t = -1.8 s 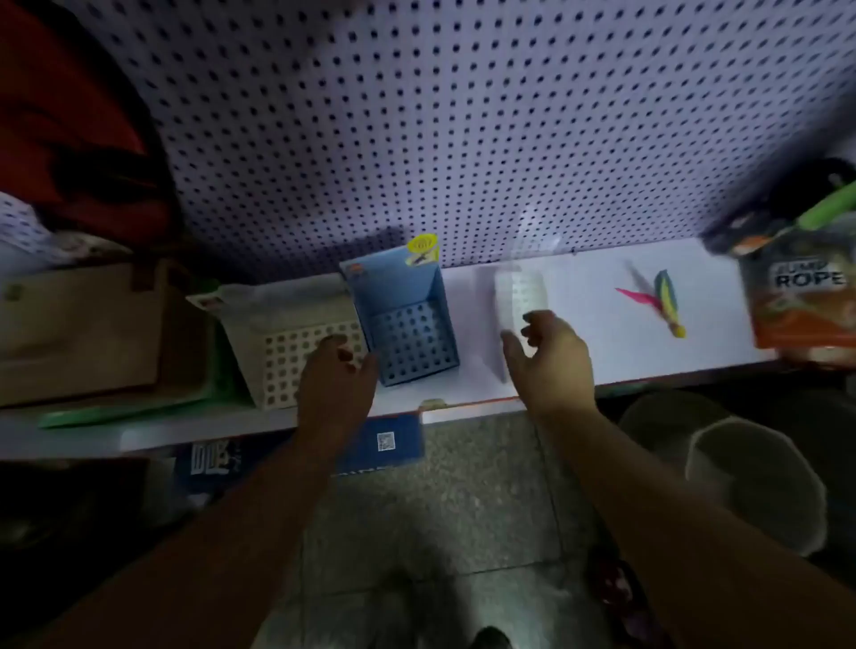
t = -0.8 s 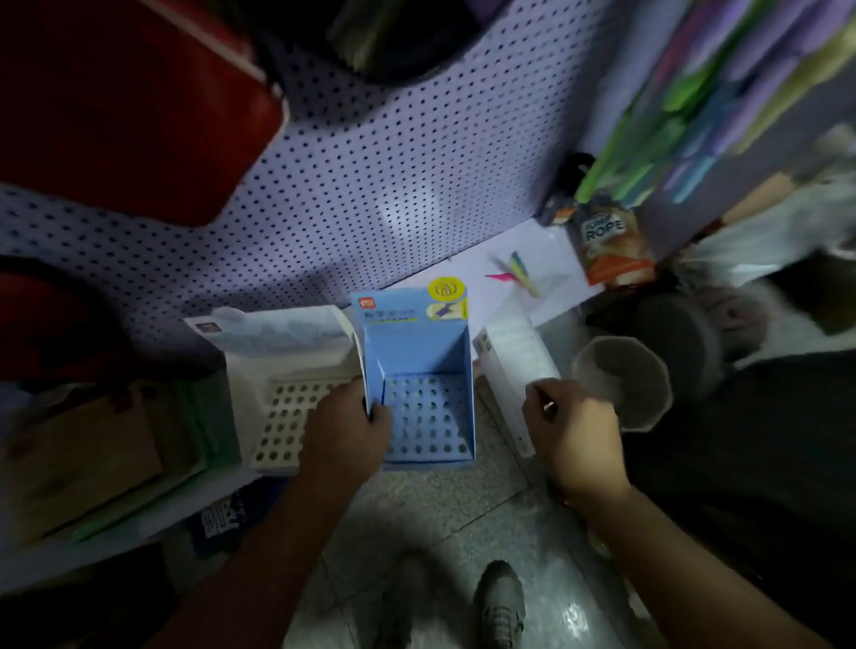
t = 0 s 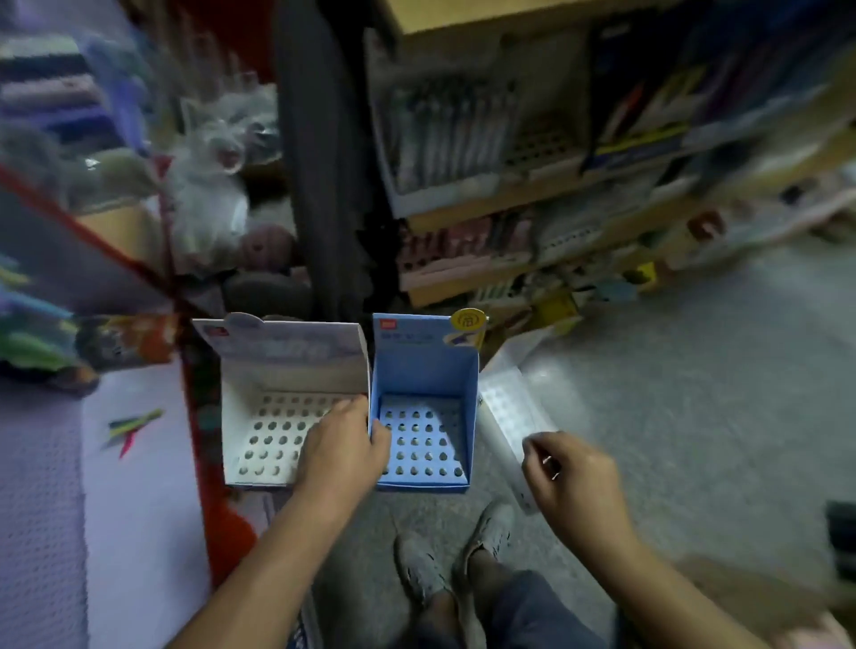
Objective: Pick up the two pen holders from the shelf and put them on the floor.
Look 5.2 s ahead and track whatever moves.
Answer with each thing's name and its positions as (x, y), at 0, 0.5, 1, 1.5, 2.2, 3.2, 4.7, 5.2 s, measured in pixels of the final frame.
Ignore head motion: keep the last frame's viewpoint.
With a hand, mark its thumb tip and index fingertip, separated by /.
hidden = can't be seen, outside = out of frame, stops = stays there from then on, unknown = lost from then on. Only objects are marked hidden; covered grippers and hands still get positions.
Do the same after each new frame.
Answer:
white pen holder: (290, 404) (637, 320) (801, 229) outside outside outside outside outside
blue pen holder: (425, 404) (726, 408) outside outside outside outside outside outside
clear plastic pen holder: (524, 408) (787, 489) outside outside outside outside outside outside
left hand: (373, 415)/(365, 428) (673, 384)/(666, 385) (814, 294)/(815, 298) outside outside outside outside outside
right hand: (529, 454)/(524, 460) (778, 522)/(783, 519) outside outside outside outside outside outside

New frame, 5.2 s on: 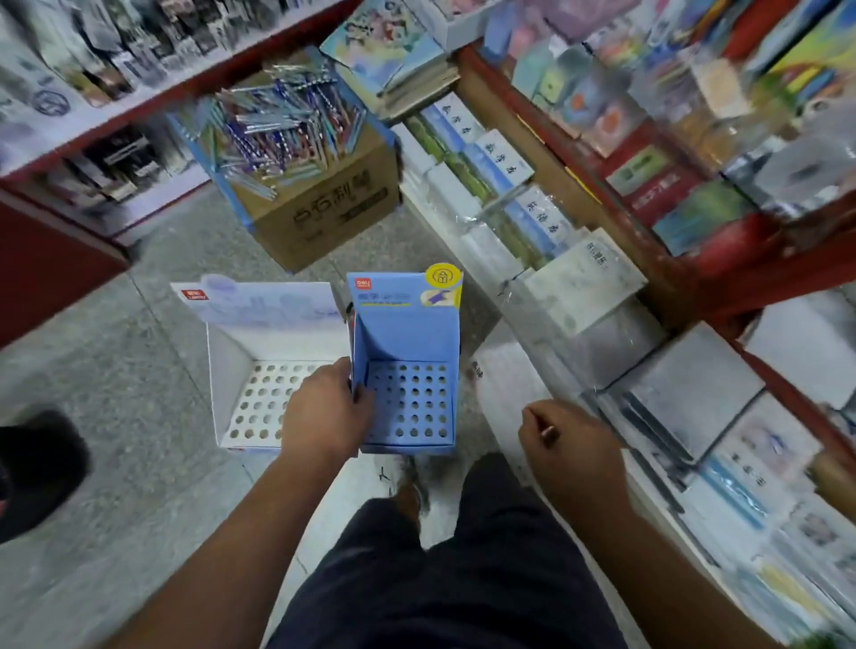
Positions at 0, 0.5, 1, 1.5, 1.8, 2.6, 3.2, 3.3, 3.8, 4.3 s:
white pen holder: (273, 364) (321, 194) (355, 100) (439, 121) (461, 135) (461, 130) (443, 112) (441, 112) (439, 113) (438, 119)
blue pen holder: (405, 363) (430, 186) (430, 110) (483, 149) (503, 164) (499, 163) (486, 135) (490, 136) (494, 145) (492, 143)
clear plastic pen holder: (515, 388) (512, 187) (487, 142) (513, 197) (529, 209) (532, 219) stops
left hand: (355, 387)/(350, 395) (396, 192)/(393, 196) (398, 109)/(392, 115) (456, 146)/(456, 147) (478, 161)/(478, 161) (475, 163)/(472, 164) (457, 141)/(459, 132) (459, 142)/(458, 133) (462, 152)/(455, 133) (466, 151)/(466, 150)
right hand: (531, 419)/(541, 446) (522, 198)/(526, 207) (490, 141)/(487, 149) (511, 202)/(503, 212) (517, 214)/(514, 218) (492, 185)/(509, 188) (484, 162)/(501, 155) (488, 164)/(503, 157) (494, 172)/(504, 169) (493, 172)/(505, 170)

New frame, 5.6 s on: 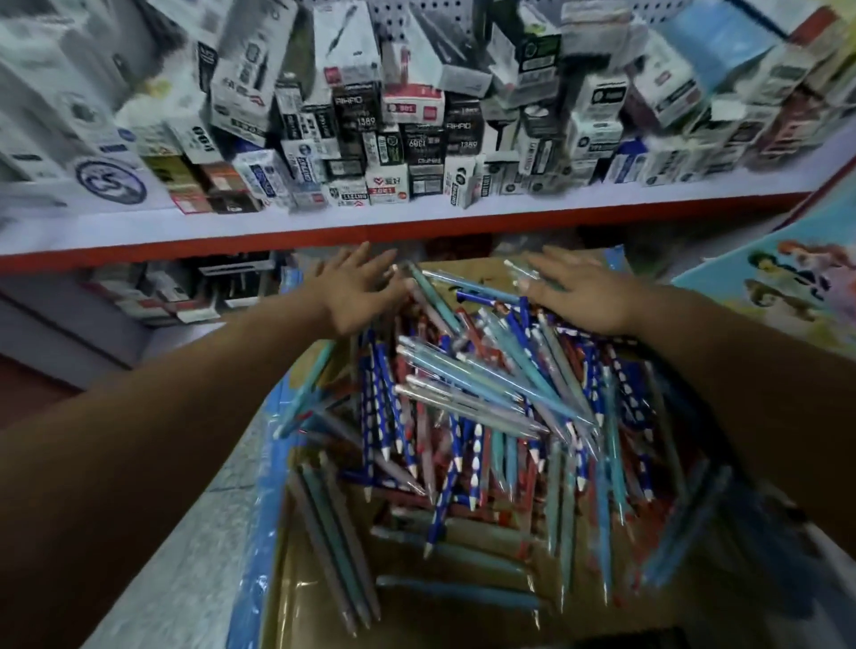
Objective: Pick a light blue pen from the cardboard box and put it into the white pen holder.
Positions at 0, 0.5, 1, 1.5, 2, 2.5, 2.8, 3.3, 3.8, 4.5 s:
pile of assorted pens: (488, 408) (481, 402) (483, 405) (481, 410) (487, 438) (485, 443) (489, 439) (483, 440) (489, 454) (494, 438)
light blue pen: (695, 525) (695, 525) (695, 525) (695, 525) (695, 525) (695, 525) (695, 525) (695, 525) (692, 544) (701, 547)
left hand: (414, 281)/(395, 248) (417, 303)/(404, 263) (442, 299)/(440, 270) (419, 295)/(413, 253) (379, 612)/(314, 470) outside/(344, 508) (465, 630)/(369, 488) (473, 629)/(373, 492) (457, 632)/(422, 542) (605, 574)/(613, 589)
right hand: (519, 283)/(522, 251) (517, 304)/(516, 270) (490, 305)/(477, 283) (535, 307)/(525, 272) (629, 556)/(649, 455) (598, 608)/(674, 489) (574, 587)/(643, 478) (577, 637)/(629, 505) (675, 572)/(693, 561) (660, 558)/(679, 557)

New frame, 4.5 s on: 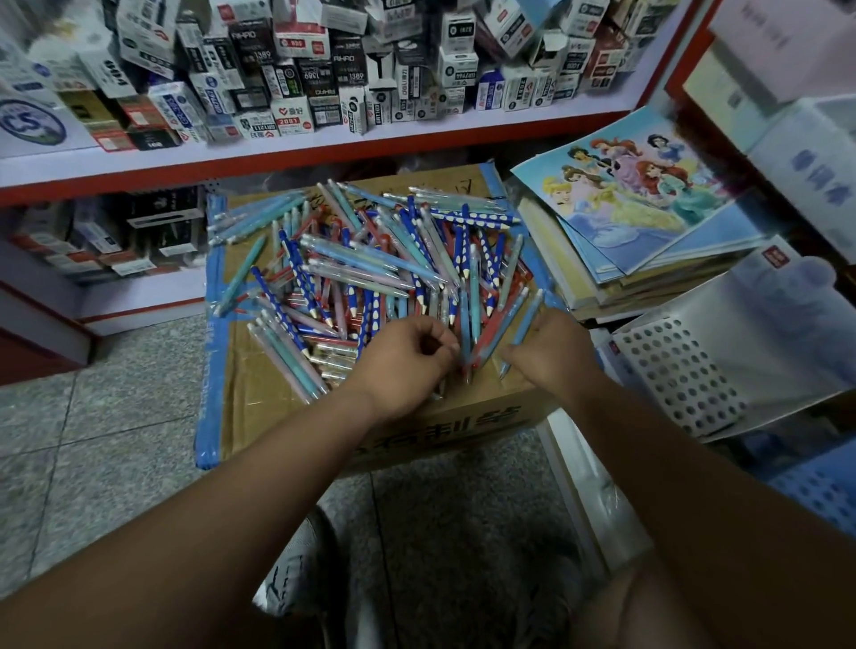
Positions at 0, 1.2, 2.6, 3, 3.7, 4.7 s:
light blue pen: (522, 332) (437, 334) (450, 347) (442, 344) (439, 343) (397, 329)
light blue pen: (503, 325) (503, 325) (503, 325) (512, 331) (512, 336) (412, 328)
left hand: (453, 346)/(457, 352) (445, 339)/(452, 349) (458, 358)/(460, 361) (451, 357)/(454, 355) (448, 356)/(450, 358) (412, 330)/(416, 333)
right hand: (501, 348)/(512, 345) (481, 345)/(483, 340) (533, 356)/(534, 361) (497, 334)/(525, 349) (502, 341)/(521, 349) (467, 297)/(483, 294)

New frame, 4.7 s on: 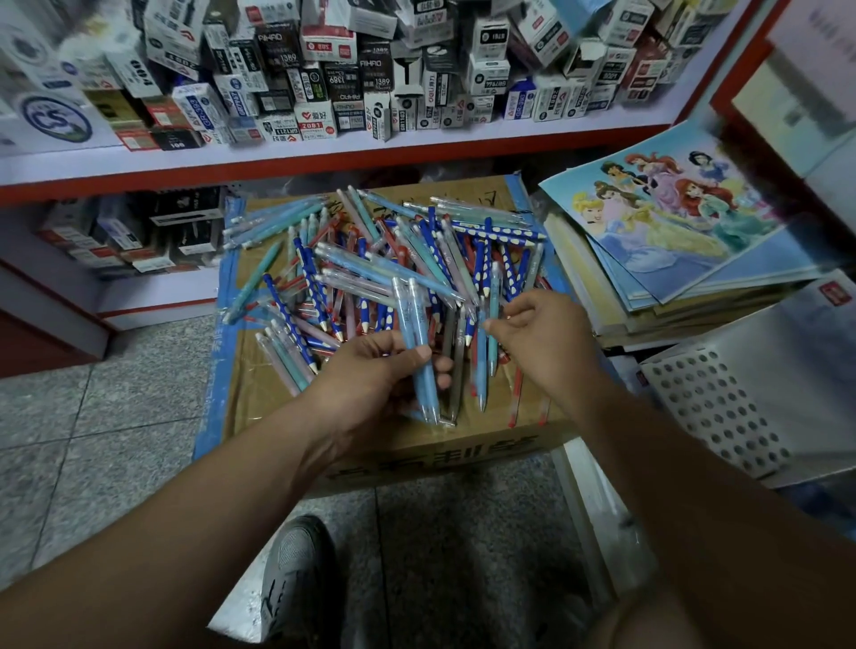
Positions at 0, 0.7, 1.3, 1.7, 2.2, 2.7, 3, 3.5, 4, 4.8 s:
light blue pen: (409, 351) (415, 351) (399, 356) (394, 362) (396, 375) (337, 400) (331, 394) (359, 385) (464, 352) (664, 335)
light blue pen: (425, 351) (410, 349) (385, 377) (369, 377) (366, 401) (273, 450) (249, 442) (293, 435) (570, 442) outside
light teal pen: (494, 318) (488, 304) (424, 347) (417, 358) (417, 370) (358, 394) (351, 390) (379, 383) (493, 352) (697, 340)
light blue pen: (481, 359) (481, 359) (482, 359) (483, 355) (432, 373) (373, 400) (366, 395) (393, 389) (505, 359) (700, 351)
pale grey-green pen: (457, 368) (457, 368) (457, 368) (457, 368) (457, 368) (435, 377) (438, 375) (453, 371) (600, 358) (796, 357)
left hand: (425, 353)/(430, 354) (434, 365)/(440, 359) (429, 381)/(428, 360) (424, 383)/(422, 369) (426, 392)/(431, 380) (374, 412)/(379, 398) (368, 406)/(373, 391) (396, 396)/(400, 384) (505, 371)/(510, 358) (701, 363)/(700, 349)
right hand: (486, 319)/(503, 316) (489, 311)/(497, 302) (470, 350)/(476, 347) (477, 365)/(491, 359) (435, 392)/(439, 379) (435, 376)/(445, 369) (442, 372)/(460, 357) (470, 378)/(473, 366) (567, 369)/(569, 352) (788, 350)/(769, 368)

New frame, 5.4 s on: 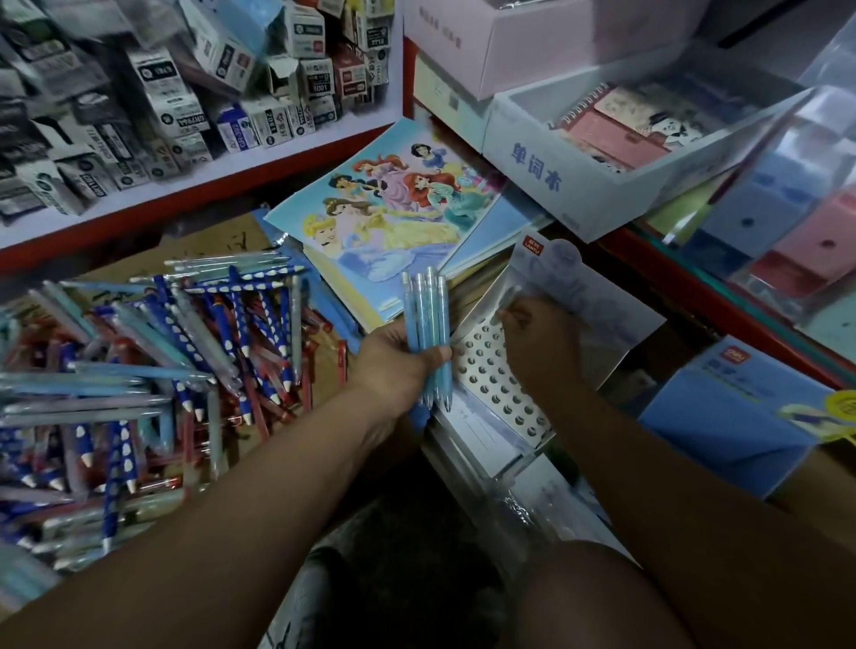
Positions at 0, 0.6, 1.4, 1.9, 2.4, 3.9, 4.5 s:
light blue pen: (413, 339) (422, 353) (443, 373) (425, 372) (433, 383) (436, 369) (438, 369)
light blue pen: (424, 339) (432, 353) (457, 374) (435, 372) (444, 383) (448, 369) (451, 369)
light teal pen: (435, 335) (443, 351) (466, 373) (446, 369) (453, 379) (522, 316) (508, 320)
light blue pen: (444, 341) (452, 357) (477, 377) (509, 315) (503, 312) (493, 317) (493, 317)
pale grey-green pen: (498, 310) (482, 324) (480, 315) stops
left hand: (449, 350)/(446, 338) (457, 363)/(453, 350) (474, 397)/(477, 385) (451, 389)/(456, 381) (463, 398)/(462, 388) (466, 388)/(464, 377) (469, 389)/(467, 377)
right hand: (506, 309)/(506, 331) (487, 326)/(490, 346) (473, 336)/(474, 340) (516, 291)/(519, 297) (508, 285)/(512, 292) (528, 297)/(534, 302) (512, 306)/(518, 310)

